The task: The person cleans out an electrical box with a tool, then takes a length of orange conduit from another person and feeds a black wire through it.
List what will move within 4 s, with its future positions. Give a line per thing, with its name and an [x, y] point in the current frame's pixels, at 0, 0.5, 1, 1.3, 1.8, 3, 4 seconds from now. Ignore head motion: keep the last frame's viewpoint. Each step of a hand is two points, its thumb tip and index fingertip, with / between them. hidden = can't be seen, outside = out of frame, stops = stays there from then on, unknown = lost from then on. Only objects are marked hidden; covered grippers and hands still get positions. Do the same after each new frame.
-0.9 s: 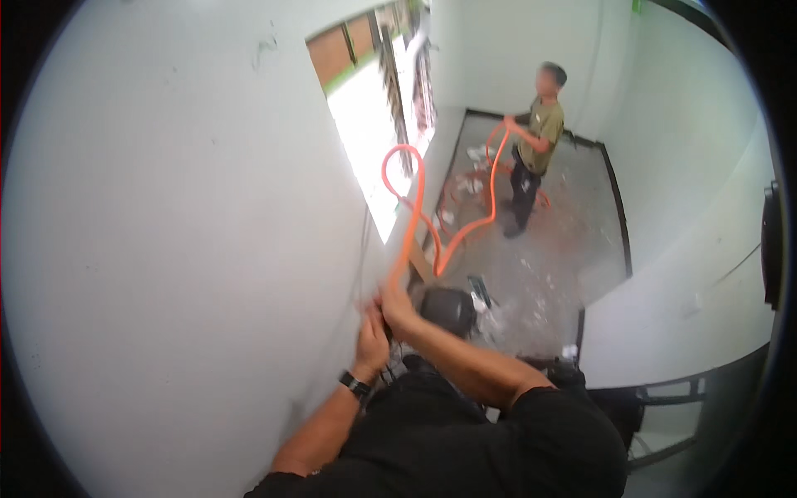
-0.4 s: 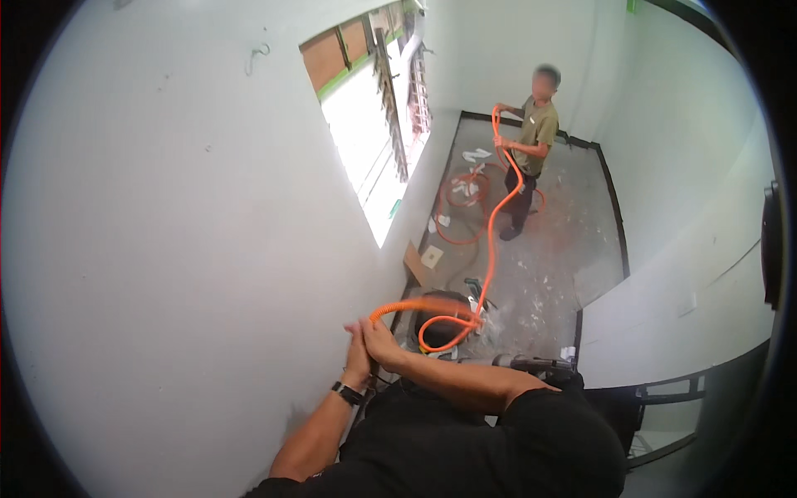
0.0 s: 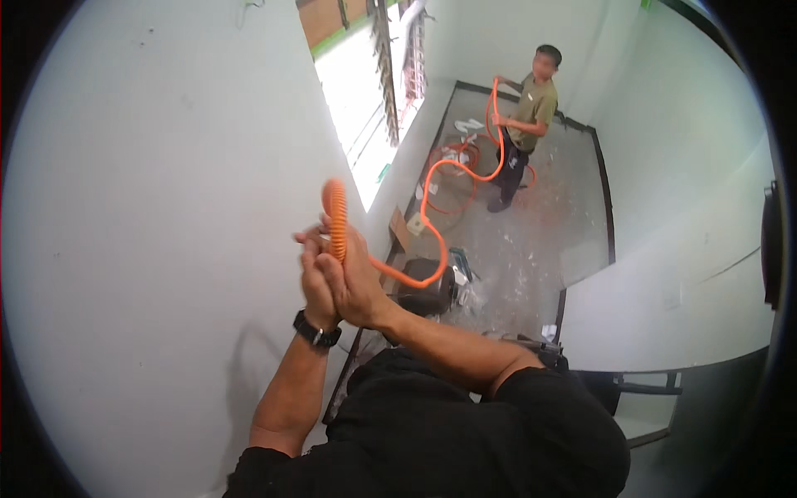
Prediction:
orange corrugated conduit: [440, 269] [420, 288] [460, 219] [412, 251] [425, 216] [420, 223] [477, 223]
black wire: [342, 347] [315, 339] [367, 282] [358, 269] [349, 296] [367, 335] [327, 307]
left hand: [335, 266]/[354, 264] [329, 297]/[358, 290] [373, 327]/[378, 328] [339, 350]/[333, 340] [339, 353]/[354, 313] [359, 261]/[369, 257] [344, 266]/[369, 276]
right hand: [335, 265]/[335, 247] [352, 276]/[351, 285] [395, 179]/[398, 198] [432, 132]/[434, 152] [375, 192]/[377, 211] [364, 266]/[360, 264] [351, 278]/[348, 270]

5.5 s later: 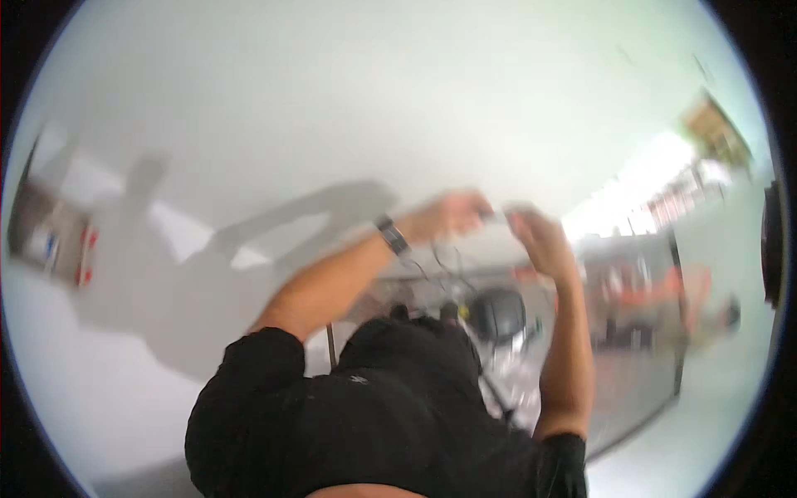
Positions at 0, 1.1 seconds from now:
orange corrugated conduit: [633, 296] [576, 286]
black wire: [441, 259] [412, 330]
left hand: [485, 222]/[491, 218] [396, 272]/[398, 284]
right hand: [512, 222]/[512, 219] [420, 298]/[419, 275]

